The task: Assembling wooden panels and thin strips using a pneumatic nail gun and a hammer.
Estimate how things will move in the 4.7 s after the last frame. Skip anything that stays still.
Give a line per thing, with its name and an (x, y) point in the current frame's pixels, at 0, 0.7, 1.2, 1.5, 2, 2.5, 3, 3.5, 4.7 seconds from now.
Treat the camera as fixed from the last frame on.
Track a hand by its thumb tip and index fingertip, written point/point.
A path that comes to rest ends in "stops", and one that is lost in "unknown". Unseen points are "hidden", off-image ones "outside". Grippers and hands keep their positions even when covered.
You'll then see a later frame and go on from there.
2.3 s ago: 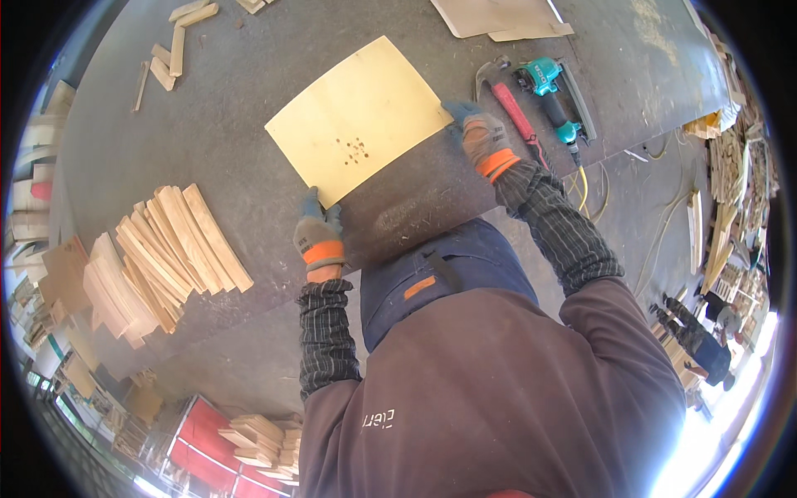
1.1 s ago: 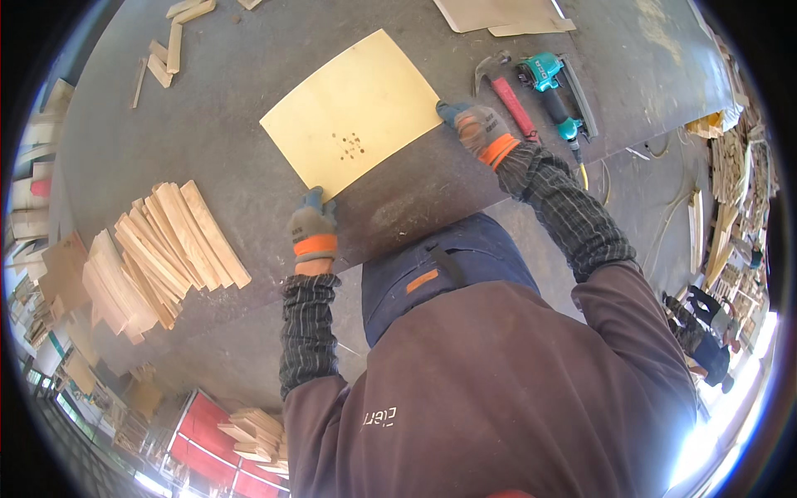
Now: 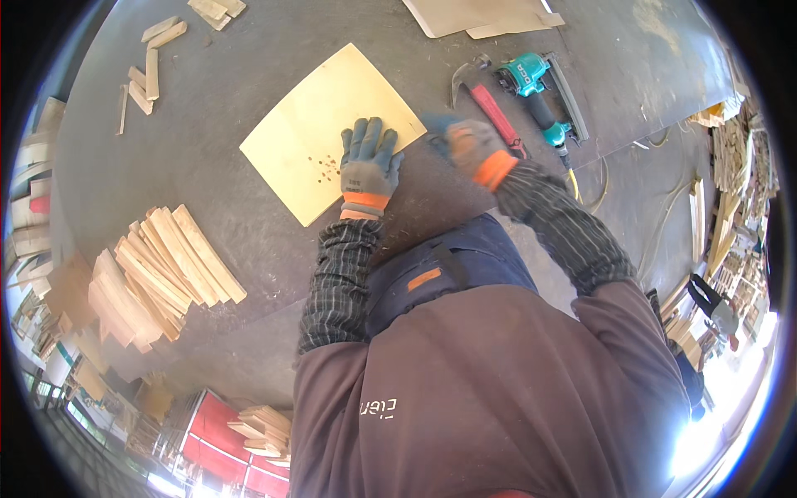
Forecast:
teal pneumatic nail gun: (538, 98) (557, 97) (469, 143) (470, 142) (501, 172) (420, 207) (379, 224) (352, 233) (322, 235)
left hand: (402, 154)/(397, 134) (403, 152)/(397, 133) (405, 150)/(399, 132) (406, 151)/(400, 131) (351, 197)/(329, 176) (321, 219)/(307, 205) (324, 215)/(311, 199) stops
right hand: (448, 136)/(455, 131) (546, 120)/(541, 105) (470, 171)/(461, 156) (474, 171)/(466, 157) (504, 194)/(492, 174) (437, 225)/(428, 206) (404, 243)/(402, 226) (380, 247)/(377, 228) (352, 249)/(351, 233)

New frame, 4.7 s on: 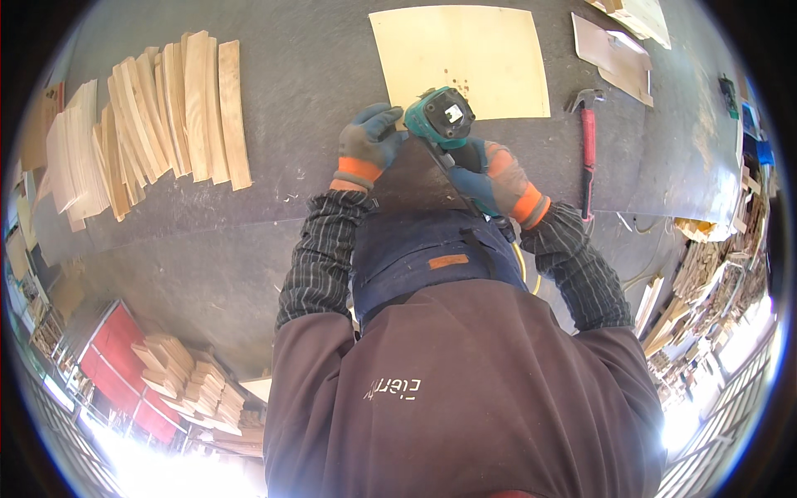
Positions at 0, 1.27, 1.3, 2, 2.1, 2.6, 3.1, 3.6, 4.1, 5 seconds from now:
teal pneumatic nail gun: (453, 139) (558, 144) (561, 145) (629, 138) (619, 129) (616, 138) stops
red-handled claw hammer: (589, 142) (589, 142) (589, 142) (589, 142) (589, 142) (596, 144) (483, 148) (516, 136) (576, 132) hidden
left hand: (405, 134)/(401, 112) (397, 135)/(391, 114) (397, 135)/(391, 114) (398, 134)/(393, 112) (397, 136)/(391, 114) (386, 114)/(356, 87) (407, 104)/(381, 77) (408, 100)/(383, 73) (408, 106)/(389, 90) (384, 97)/(377, 90)
right hand: (456, 174)/(450, 161) (558, 168)/(551, 156) (560, 168)/(554, 156) (617, 151)/(623, 140) (610, 148)/(626, 134) (585, 161)/(586, 157) (505, 183)/(505, 176) (519, 173)/(525, 173) (571, 158)/(583, 156) outside

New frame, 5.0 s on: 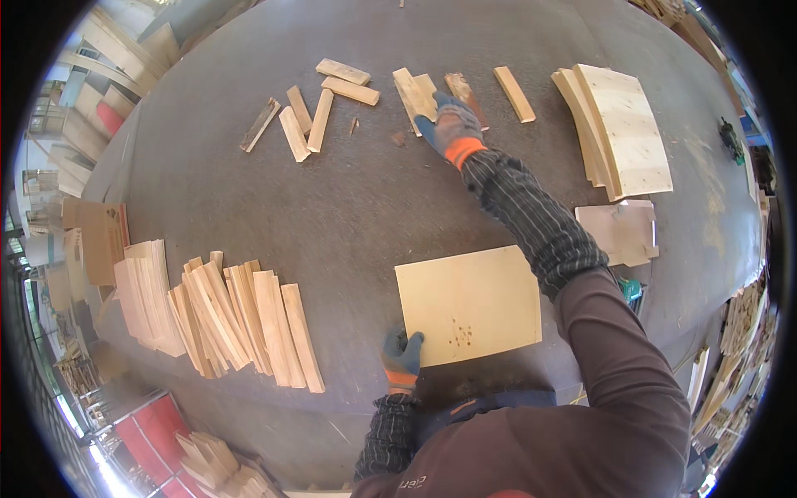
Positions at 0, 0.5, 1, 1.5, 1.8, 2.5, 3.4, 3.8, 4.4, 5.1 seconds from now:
pale plywood panel with dark spots: (470, 305) (465, 307) (487, 339) (492, 353) (492, 339) hidden (481, 360) stops
short wooden strip: (410, 101) (421, 185) (465, 388) (442, 417) (433, 403) (441, 405) (444, 406) (443, 408) stops
left hand: (418, 335)/(413, 326) (417, 334)/(412, 322) (446, 382)/(435, 343) (443, 381)/(447, 355) (436, 378)/(440, 350) (444, 376)/(446, 346) (446, 382)/(454, 359) (446, 386)/(454, 361) stops
right hand: (421, 121)/(437, 98) (463, 191)/(441, 192) (499, 380)/(471, 359) (485, 425)/(487, 389) (490, 395)/(488, 373) unknown

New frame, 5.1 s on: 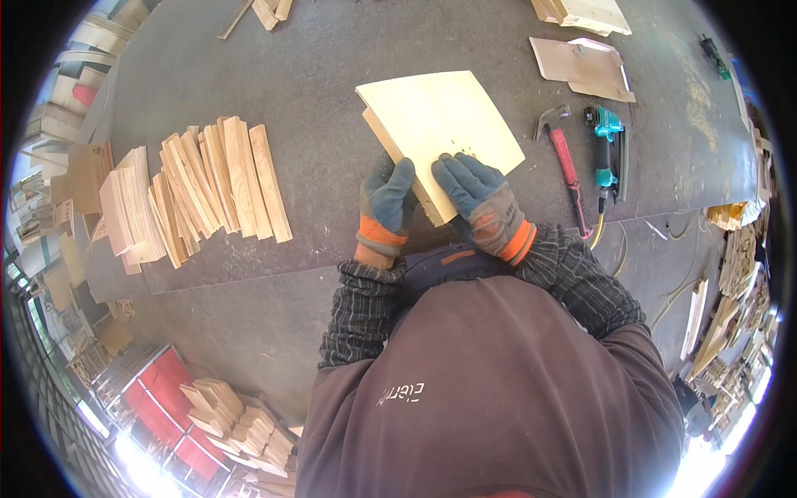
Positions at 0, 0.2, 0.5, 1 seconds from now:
pale plywood panel with dark spots: (441, 136) (438, 135) (439, 136) (472, 139)
left hand: (406, 160)/(415, 145) (406, 160)/(417, 150) (411, 159)/(412, 158) (422, 154)/(421, 148)
right hand: (457, 203)/(441, 166) (454, 205)/(439, 168) (456, 207)/(441, 169) (597, 154)/(611, 152)

